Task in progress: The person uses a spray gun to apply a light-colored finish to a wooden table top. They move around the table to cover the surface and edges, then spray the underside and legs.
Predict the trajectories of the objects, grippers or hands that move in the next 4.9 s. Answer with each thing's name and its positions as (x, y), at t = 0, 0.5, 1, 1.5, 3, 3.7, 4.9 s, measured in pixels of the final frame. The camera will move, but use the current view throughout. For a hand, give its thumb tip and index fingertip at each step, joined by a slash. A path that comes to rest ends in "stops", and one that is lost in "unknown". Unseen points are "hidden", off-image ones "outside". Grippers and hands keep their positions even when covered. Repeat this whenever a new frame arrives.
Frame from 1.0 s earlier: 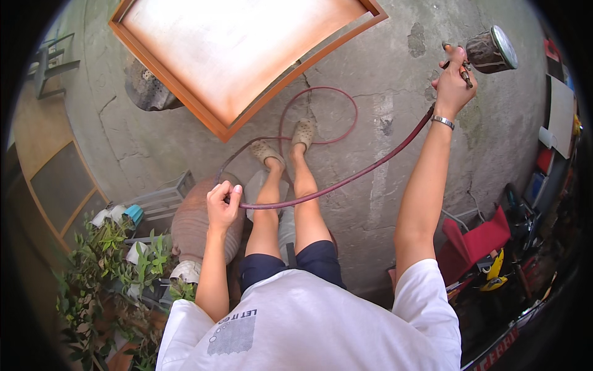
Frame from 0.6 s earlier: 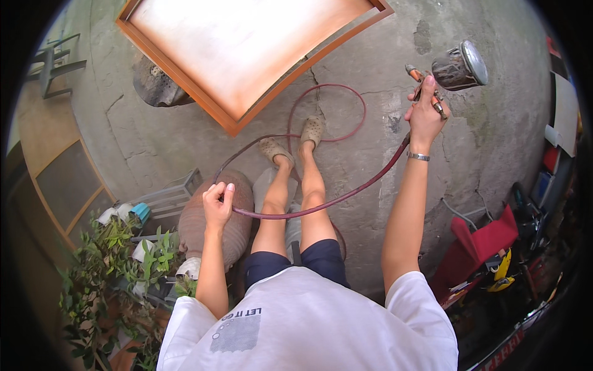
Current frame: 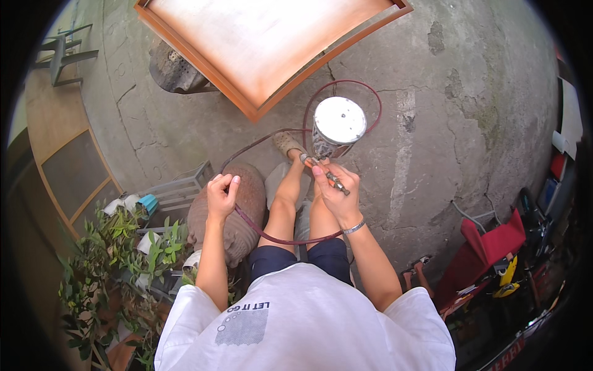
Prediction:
metal spray gun with paint cup: (333, 141) (418, 82) (505, 40) (434, 37) (531, 282) hidden hidden
dark red air hose: (283, 241) (308, 216) (343, 170) (318, 213) (407, 275) (486, 246) (526, 64)
left hand: (237, 177)/(228, 190) (246, 177)/(236, 189) (275, 171)/(267, 182) (249, 179)/(241, 193) (293, 205)/(284, 202) (360, 189)/(353, 180) (461, 82)/(455, 84)
right hand: (316, 167)/(319, 165) (394, 98)/(390, 96) (486, 32)/(477, 34) (413, 52)/(408, 60) (502, 299)/(498, 272) (564, 262)/(563, 245) unknown

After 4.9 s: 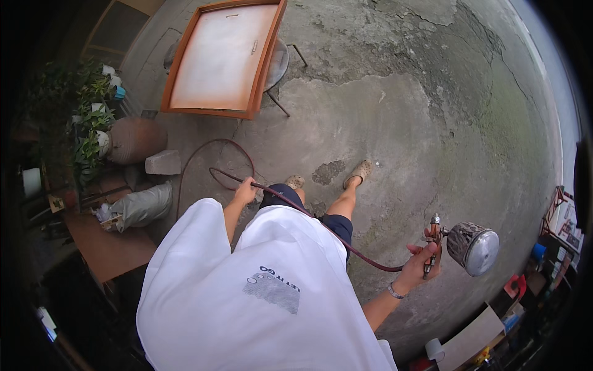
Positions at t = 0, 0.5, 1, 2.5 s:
metal spray gun with paint cup: (458, 246) (488, 141) (438, 69) outside
dark red air hose: (287, 200) (337, 211) (330, 193) (322, 60)
left hand: (258, 187)/(254, 184) (305, 215)/(298, 215) (314, 213)/(307, 214) (295, 152)/(290, 155)
right hand: (437, 241)/(436, 228) (473, 150)/(465, 148) (427, 84)/(425, 93) outside

